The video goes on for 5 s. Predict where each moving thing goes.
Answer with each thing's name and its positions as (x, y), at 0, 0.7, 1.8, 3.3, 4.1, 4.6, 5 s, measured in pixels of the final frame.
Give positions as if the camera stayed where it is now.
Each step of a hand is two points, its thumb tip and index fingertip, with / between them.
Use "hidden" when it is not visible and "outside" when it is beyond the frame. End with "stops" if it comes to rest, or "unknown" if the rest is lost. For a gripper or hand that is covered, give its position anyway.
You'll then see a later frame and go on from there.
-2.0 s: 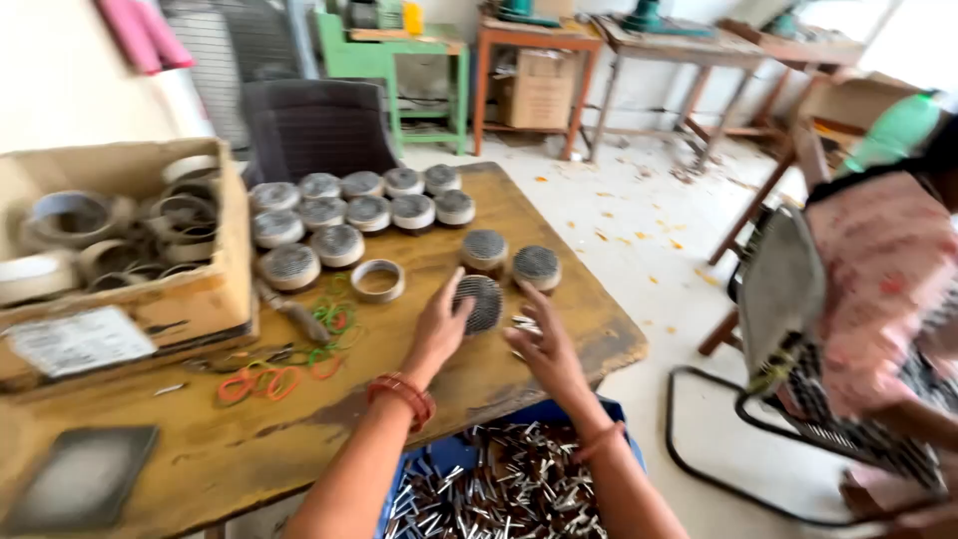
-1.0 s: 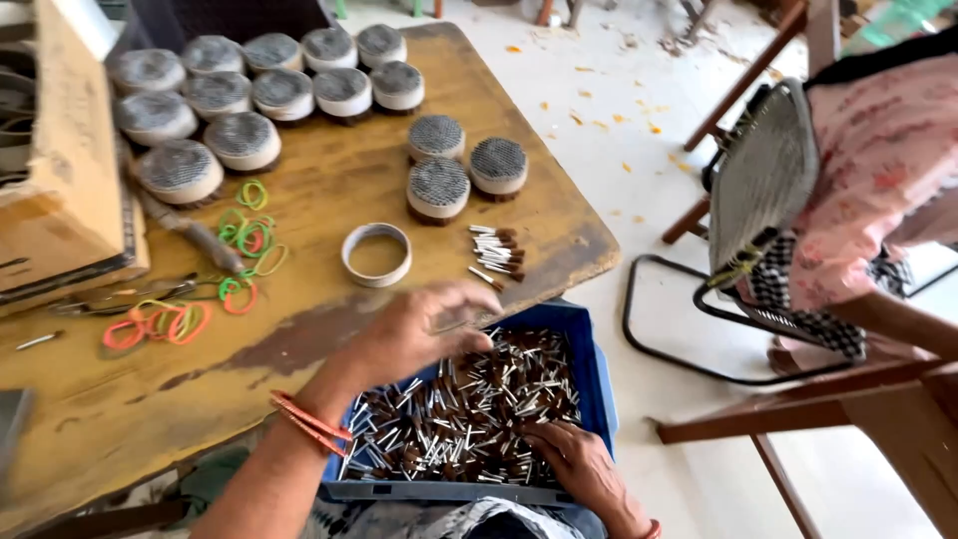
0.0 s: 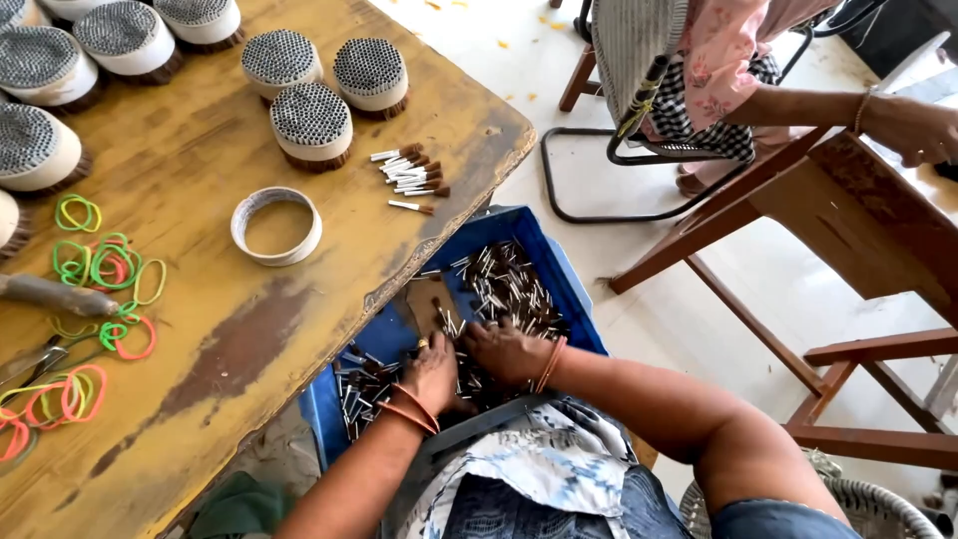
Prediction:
bunch of small brown brush heads: (454, 341) (418, 313) (432, 324) (439, 320) (435, 327) (435, 322) (435, 333)
left hand: (474, 415)/(440, 338) (430, 310)/(444, 315) (426, 302)/(451, 305) (461, 329)/(459, 313) (420, 305)/(431, 307) (461, 332)/(448, 299) (439, 306)/(452, 309)
right hand: (484, 382)/(467, 341) (432, 348)/(430, 310) (456, 333)/(447, 318) (467, 317)/(454, 306) (459, 351)/(441, 336) (445, 333)/(434, 300) (458, 342)/(447, 330)

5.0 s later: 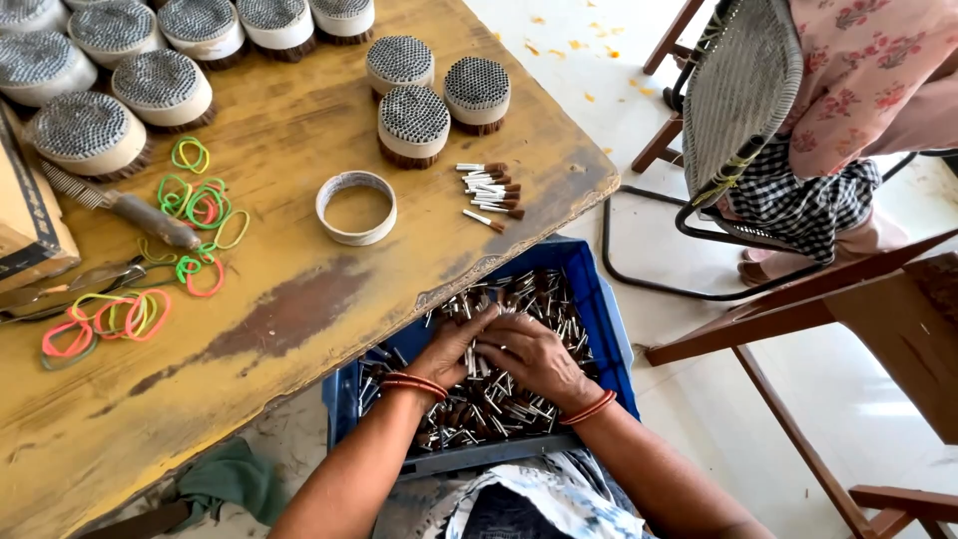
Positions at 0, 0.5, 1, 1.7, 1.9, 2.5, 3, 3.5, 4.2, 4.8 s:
left hand: (485, 308)/(495, 316) (487, 348)/(493, 320) (493, 320)/(495, 309) (490, 332)/(489, 326) (496, 335)/(495, 321) (487, 315)/(486, 299) (483, 305)/(496, 308) (505, 352)/(510, 330) (499, 321)/(497, 316) (502, 340)/(506, 315)
right hand: (499, 347)/(492, 332) (479, 365)/(473, 317) (509, 332)/(501, 315) (486, 345)/(479, 327) (504, 335)/(496, 321) (485, 374)/(483, 309) (504, 349)/(494, 328) (480, 373)/(466, 308) (512, 332)/(508, 313) (477, 367)/(487, 291)

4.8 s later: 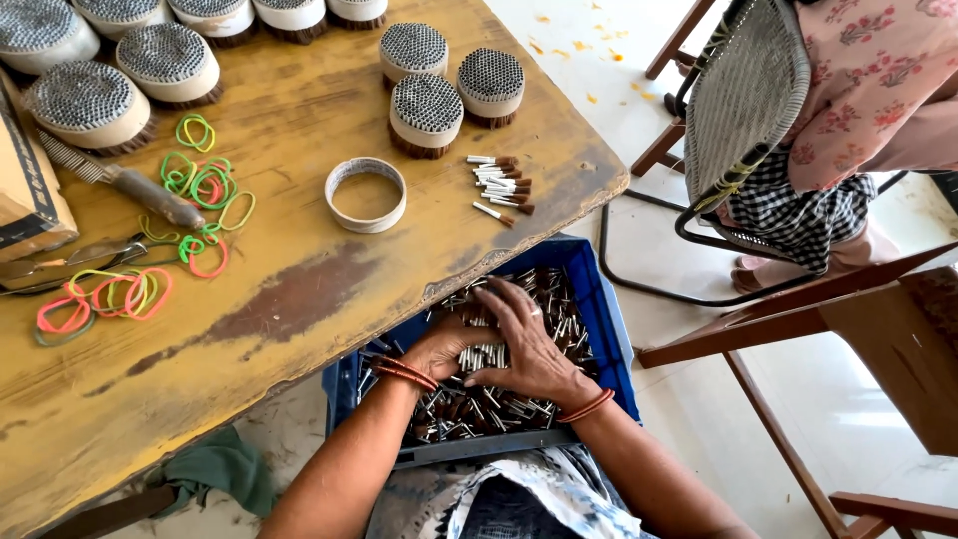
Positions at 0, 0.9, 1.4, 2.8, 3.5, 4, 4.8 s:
bunch of small brown brush heads: (481, 340) (476, 337) (497, 324) (476, 315) (467, 321) (470, 327) (466, 311)
left hand: (498, 334)/(501, 309) (498, 350)/(504, 323) (515, 353)/(501, 274) (489, 317)/(473, 312) (481, 313)/(474, 298) (493, 339)/(489, 322) (486, 330)/(480, 311)
right hand: (473, 362)/(484, 285) (476, 367)/(463, 300) (503, 309)/(498, 306) (501, 321)/(496, 306) (494, 331)/(491, 317) (491, 340)/(482, 325) (490, 340)/(485, 325)

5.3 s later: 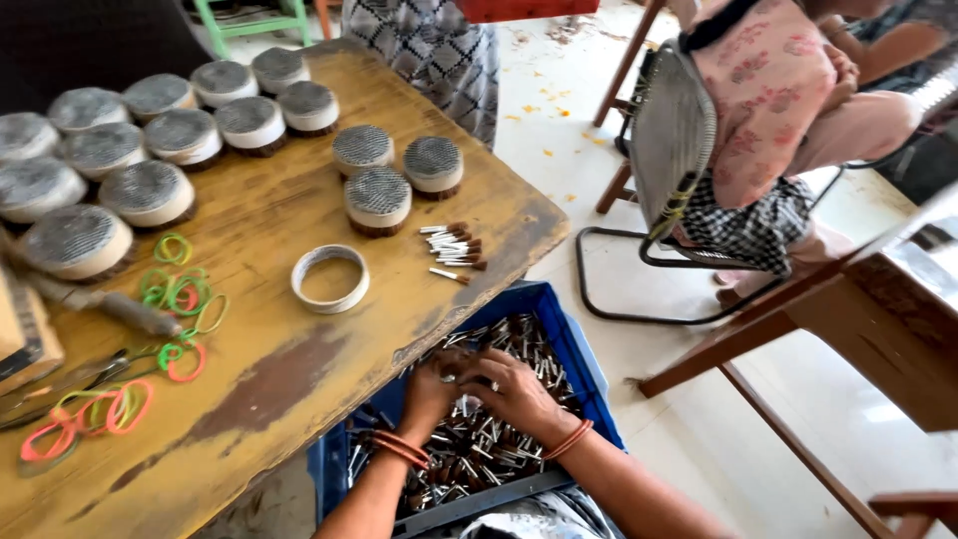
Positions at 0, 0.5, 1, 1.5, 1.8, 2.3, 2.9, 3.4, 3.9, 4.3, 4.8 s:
left hand: (472, 378)/(468, 362) (469, 395)/(464, 373) (461, 397)/(466, 385) (461, 394)/(463, 372) (458, 385)/(463, 371) (470, 386)/(459, 349) (459, 362)/(455, 357) (474, 391)/(474, 362) (483, 391)/(485, 367) (464, 375)/(457, 356) (473, 374)/(461, 352)
right hand: (468, 388)/(463, 374) (465, 394)/(461, 371) (466, 412)/(456, 401) (460, 399)/(453, 389) (452, 406)/(449, 394) (463, 389)/(450, 379) (471, 379)/(471, 365) (454, 426)/(442, 347) (457, 414)/(443, 344) (456, 395)/(448, 361) (480, 352)/(476, 342)

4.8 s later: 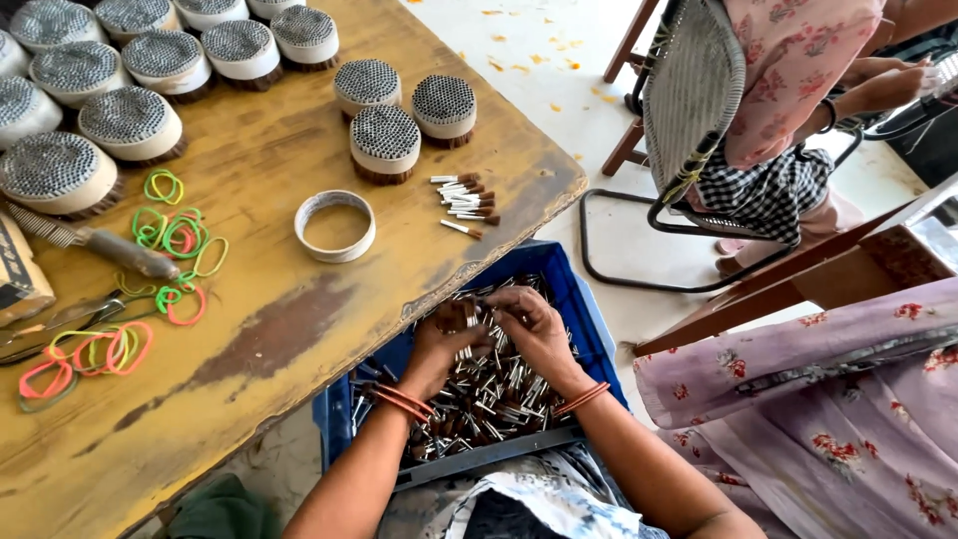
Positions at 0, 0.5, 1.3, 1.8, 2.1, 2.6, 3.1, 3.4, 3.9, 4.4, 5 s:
bunch of small brown brush heads: (463, 320) (454, 334) (469, 339) (471, 328) (482, 334) (454, 331) (467, 340) (466, 338) (465, 334) (481, 323) (327, 212)
left hand: (484, 334)/(473, 311) (458, 312)/(460, 307) (497, 357)/(497, 328) (486, 349)/(470, 309) (498, 354)/(474, 282) (458, 316)/(453, 302) (482, 341)/(486, 329) (487, 351)/(493, 338) (489, 351)/(493, 337) (505, 373)/(466, 280) (500, 435)/(520, 419)
right hand: (495, 314)/(491, 303) (471, 360)/(461, 340) (467, 381)/(451, 317) (473, 345)/(472, 323) (486, 319)/(481, 327) (474, 345)/(465, 319) (462, 376)/(459, 298) (468, 375)/(452, 307) (464, 374)/(444, 316) (467, 352)/(489, 336) (297, 207)/(304, 193)

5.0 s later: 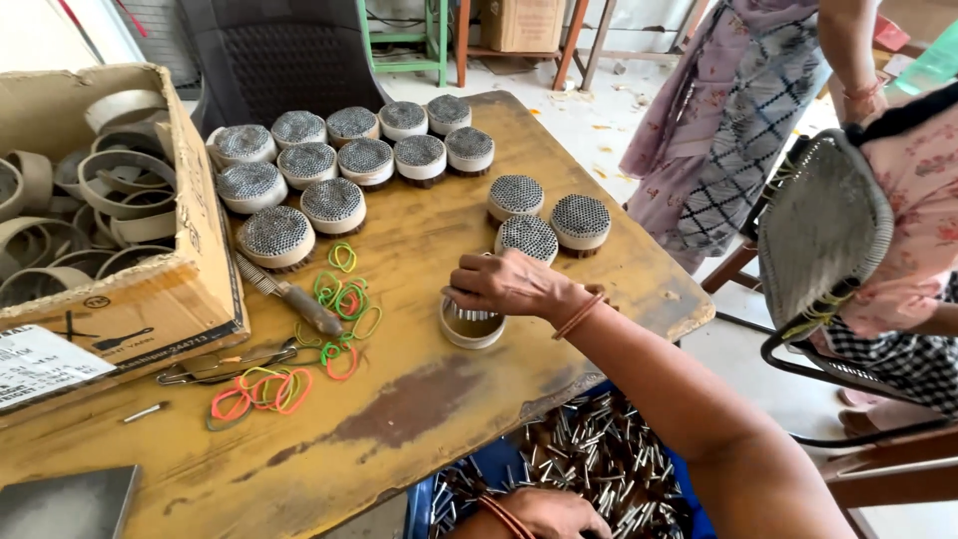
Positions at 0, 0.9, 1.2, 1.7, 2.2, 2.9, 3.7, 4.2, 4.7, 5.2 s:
bunch of small brown brush heads: (474, 299) (496, 326) stops
bunch of small brown brush heads: hidden hidden hidden (553, 434) (546, 434) (565, 445) (564, 433) (576, 436) (553, 445) (552, 430)
left hand: outside (560, 454)/(567, 437) (527, 411)/(510, 383) (565, 493)/(551, 429) (542, 461)/(525, 456) (584, 482)/(581, 427) (578, 461)/(574, 431) (577, 466)/(567, 420) (557, 411)/(560, 410) (566, 445)/(561, 419)
right hand: (455, 293)/(461, 282) (527, 415)/(507, 377) (590, 410)/(608, 398) (561, 433)/(566, 400) (565, 472)/(569, 439) (574, 447)/(570, 430) (586, 434)/(580, 421) (573, 450)/(570, 411) (579, 448)/(574, 435) (570, 454)/(565, 427)

